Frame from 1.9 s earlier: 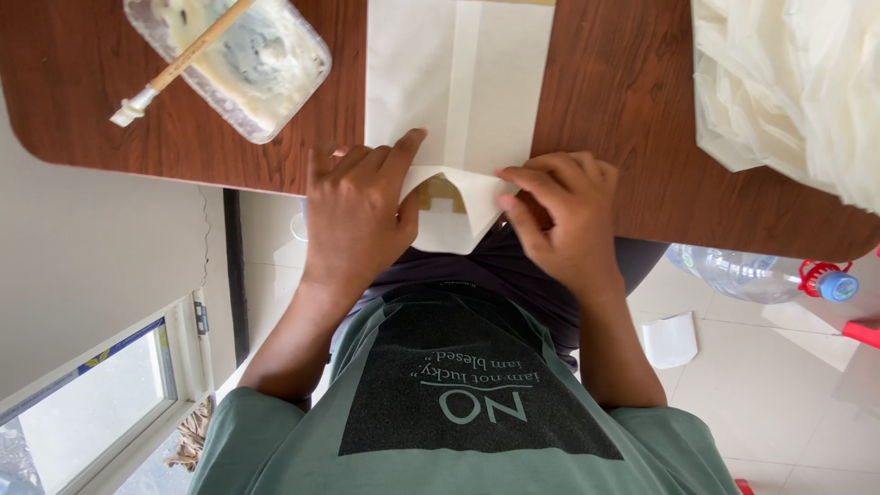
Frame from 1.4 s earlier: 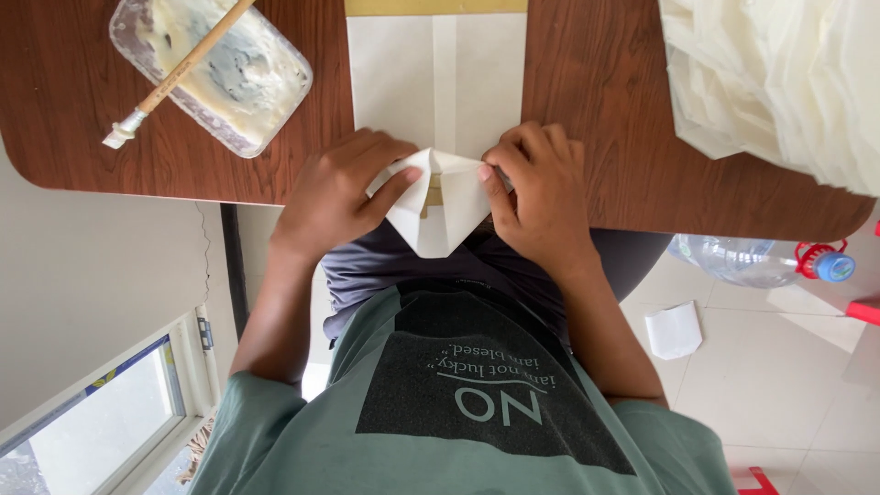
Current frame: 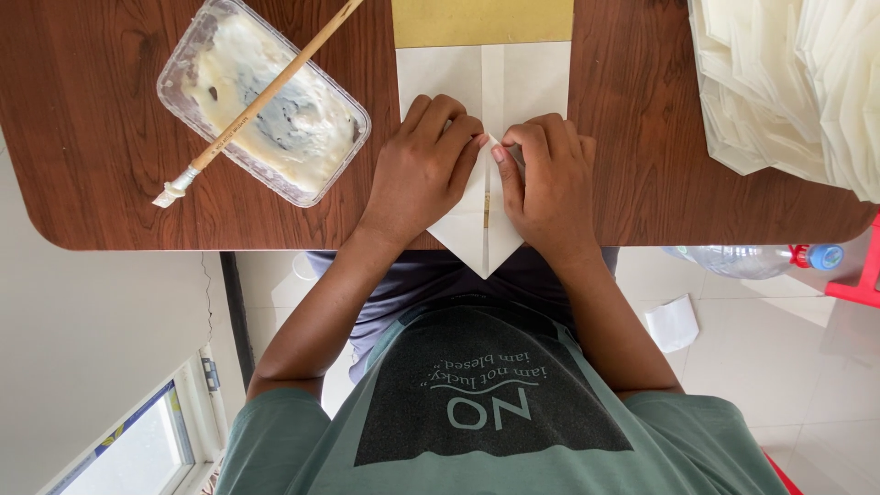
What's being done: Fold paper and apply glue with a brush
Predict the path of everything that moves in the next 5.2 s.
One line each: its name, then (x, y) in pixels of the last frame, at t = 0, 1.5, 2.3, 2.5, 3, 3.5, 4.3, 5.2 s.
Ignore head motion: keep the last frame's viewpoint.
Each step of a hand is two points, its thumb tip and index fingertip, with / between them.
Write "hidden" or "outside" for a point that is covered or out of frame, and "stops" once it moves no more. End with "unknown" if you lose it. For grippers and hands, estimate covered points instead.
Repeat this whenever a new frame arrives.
left hand: (482, 132)/(477, 138) (483, 155)/(484, 125) (503, 129)/(481, 135) (485, 155)/(465, 158) (464, 176)/(445, 171) (450, 188)/(443, 186) (440, 203)/(457, 203) (435, 250)/(471, 223)
right hand: (500, 143)/(506, 145) (535, 183)/(522, 165) (517, 168)/(537, 174) (522, 176)/(535, 172) (525, 171)/(529, 169) (524, 187)/(526, 187) (503, 210)/(498, 204) (494, 250)/(484, 245)

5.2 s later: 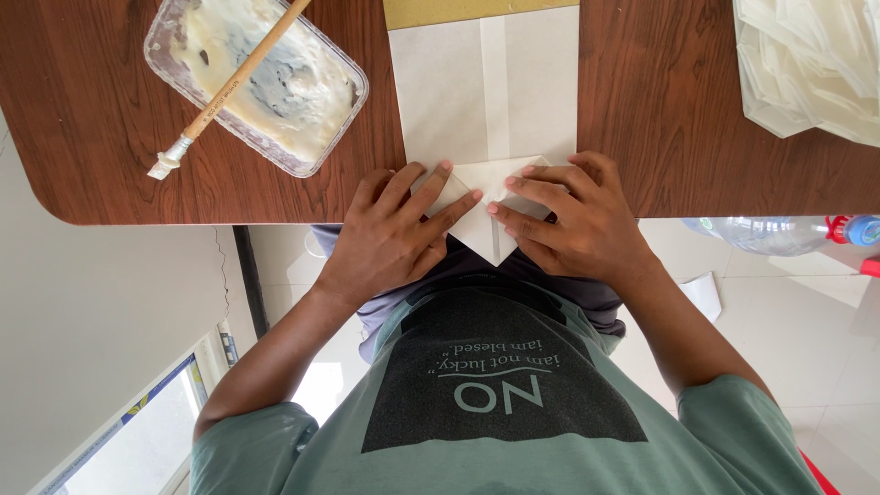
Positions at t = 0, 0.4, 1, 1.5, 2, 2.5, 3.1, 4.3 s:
left hand: (442, 222)/(479, 192) (454, 226)/(474, 204) (473, 243)/(468, 227) (476, 219)/(466, 218) (472, 209)/(483, 192) (469, 226)/(470, 236) (483, 244)/(496, 238) (481, 191)/(424, 122)
right hand: (504, 221)/(493, 216) (519, 218)/(525, 221) (514, 226)/(534, 232) (509, 210)/(529, 218) (505, 201)/(521, 198) (512, 216)/(540, 239) (503, 243)/(506, 245) (539, 149)/(579, 91)

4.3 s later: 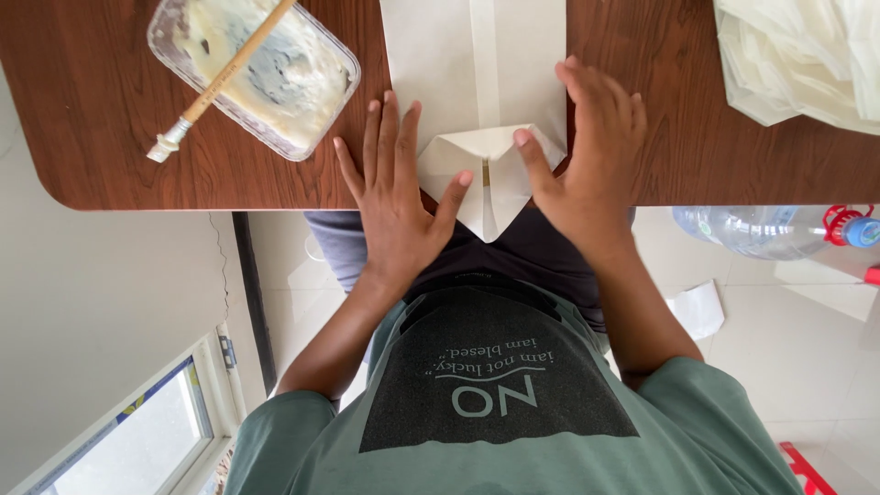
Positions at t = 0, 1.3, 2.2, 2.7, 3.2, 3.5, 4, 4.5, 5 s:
white paper bag sleeve on a yellow card insert: (481, 102) (484, 76) (472, 90) stops
left hand: (468, 171)/(413, 104) (465, 196)/(457, 152) (452, 207)/(464, 180) (444, 189)/(446, 133) (477, 208)/(469, 158) (461, 180)/(451, 175) (466, 157)/(450, 166) (466, 146)/(462, 148) (464, 147)/(471, 142)
right hand: (523, 128)/(561, 73) (539, 164)/(536, 143) (468, 210)/(465, 201) (490, 204)/(492, 198) (491, 181)/(491, 187) (490, 166)/(490, 163) (491, 154)/(503, 163) (489, 137)/(504, 145) (501, 153)/(511, 142)

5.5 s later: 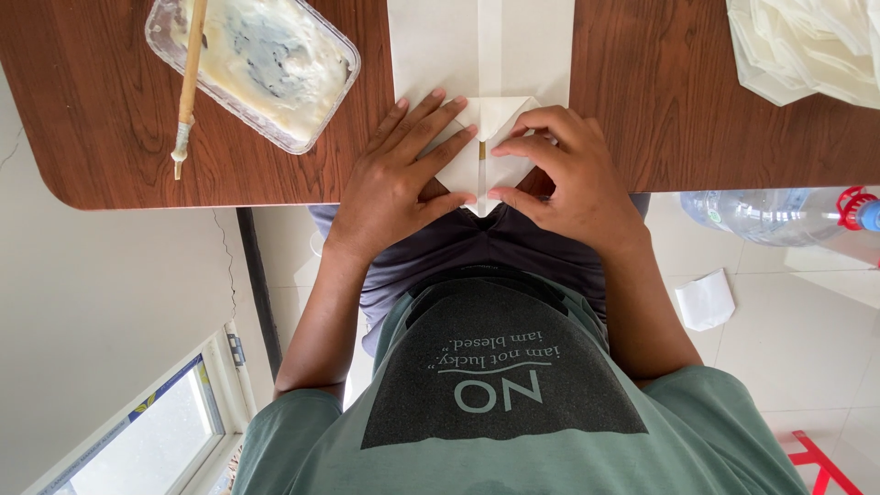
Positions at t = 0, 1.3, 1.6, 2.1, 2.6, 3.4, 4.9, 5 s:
white paper bag sleeve on a yellow card insert: (483, 83) (481, 73) (481, 73) (481, 59) (457, 35) stops
wooden-handled glue brush: (194, 49) (194, 49) (194, 49) (194, 49) (172, 13) (417, 96) (366, 25) (364, 34)
left hand: (478, 189)/(474, 127) (498, 204)/(484, 66) (500, 219)/(487, 57) (506, 213)/(486, 43) (211, 71)/(186, 44) (275, 157)/(232, 136) (324, 127)/(142, 43) (325, 126)/(142, 43)
right hand: (487, 193)/(494, 154) (478, 198)/(483, 71) (477, 218)/(485, 63) (490, 210)/(484, 52) (519, 115)/(518, 121) (323, 132)/(303, 90) (267, 30)/(270, 28) (263, 44)/(266, 41)

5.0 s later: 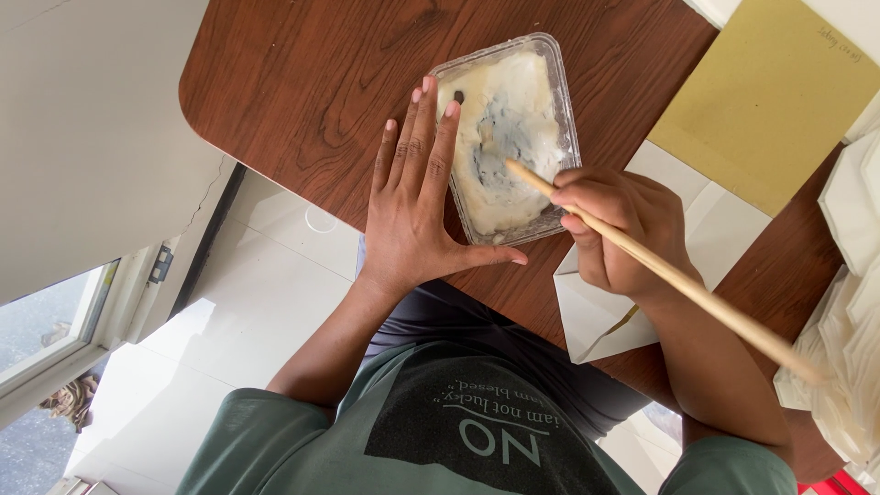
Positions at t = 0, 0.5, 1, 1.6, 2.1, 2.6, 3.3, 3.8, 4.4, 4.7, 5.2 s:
wooden-handled glue brush: (649, 258) (692, 176) (687, 254) (711, 195) (716, 192) (697, 262) (717, 209) (759, 198) outside outside outside
left hand: (535, 263)/(450, 108) (535, 266)/(451, 108) (536, 265)/(450, 109) (536, 264)/(450, 109) (536, 264)/(447, 107) (537, 263)/(444, 108) (537, 259)/(444, 107) (533, 273)/(451, 111) (584, 318)/(608, 277) (650, 330)/(721, 290) (675, 318)/(729, 255)
right hand: (574, 212)/(566, 198) (611, 173)/(595, 165) (581, 228)/(569, 212) (651, 203)/(629, 189) (668, 199)/(640, 191) (625, 212)/(618, 189) (643, 205)/(626, 188) (714, 192)/(706, 174) outside outside outside

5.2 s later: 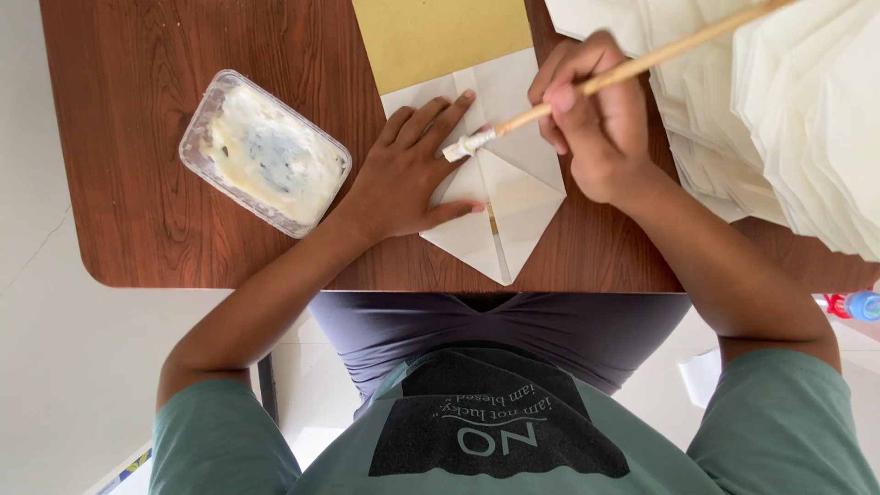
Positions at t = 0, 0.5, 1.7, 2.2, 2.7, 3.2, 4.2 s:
wooden-handled glue brush: (630, 69) (600, 244) (601, 172) (614, 209) (603, 93) (611, 212) (603, 121)
left hand: (485, 205)/(487, 128) (474, 222)/(482, 122) (468, 226)/(468, 108) (463, 230)/(482, 137) (459, 230)/(480, 137) (459, 231)/(473, 127) (461, 233)/(466, 115)
right hand: (563, 89)/(555, 96) (503, 202)/(505, 189) (507, 176)/(508, 173) (521, 197)/(528, 178) (516, 139)/(528, 150) (521, 195)/(525, 174) (513, 154)/(522, 150)

